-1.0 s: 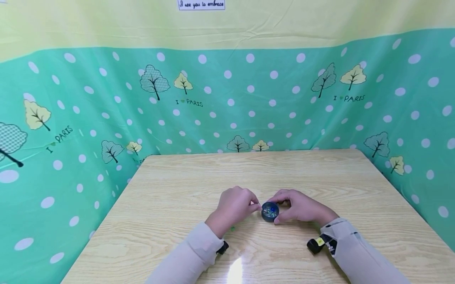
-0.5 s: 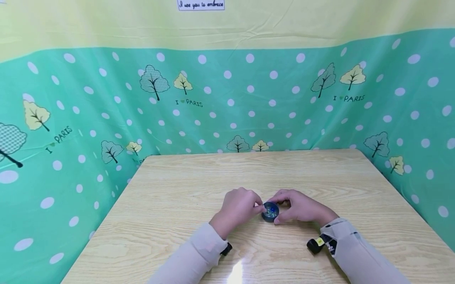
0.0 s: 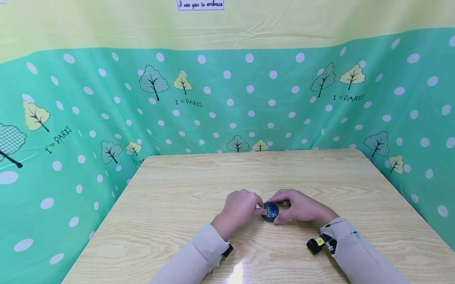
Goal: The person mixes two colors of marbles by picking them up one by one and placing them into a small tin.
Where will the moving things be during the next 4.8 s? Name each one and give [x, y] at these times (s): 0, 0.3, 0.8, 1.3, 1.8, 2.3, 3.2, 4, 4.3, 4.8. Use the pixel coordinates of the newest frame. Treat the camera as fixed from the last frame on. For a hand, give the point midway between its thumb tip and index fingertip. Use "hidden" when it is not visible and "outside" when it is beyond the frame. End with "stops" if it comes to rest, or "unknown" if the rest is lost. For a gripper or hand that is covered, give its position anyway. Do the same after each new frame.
left hand: [263, 212] [263, 211] [263, 211] [263, 211] [263, 211] [258, 214] [245, 223] [234, 231] [229, 231] [221, 228]

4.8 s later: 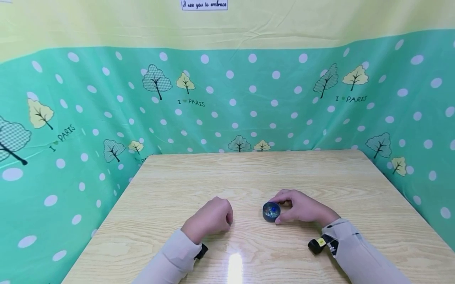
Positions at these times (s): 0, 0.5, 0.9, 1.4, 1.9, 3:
small clear glass marble: hidden hidden [240, 215] [249, 210] [259, 206] hidden
left hand: [223, 228] [229, 226] [237, 220] [247, 214] [257, 209] unknown

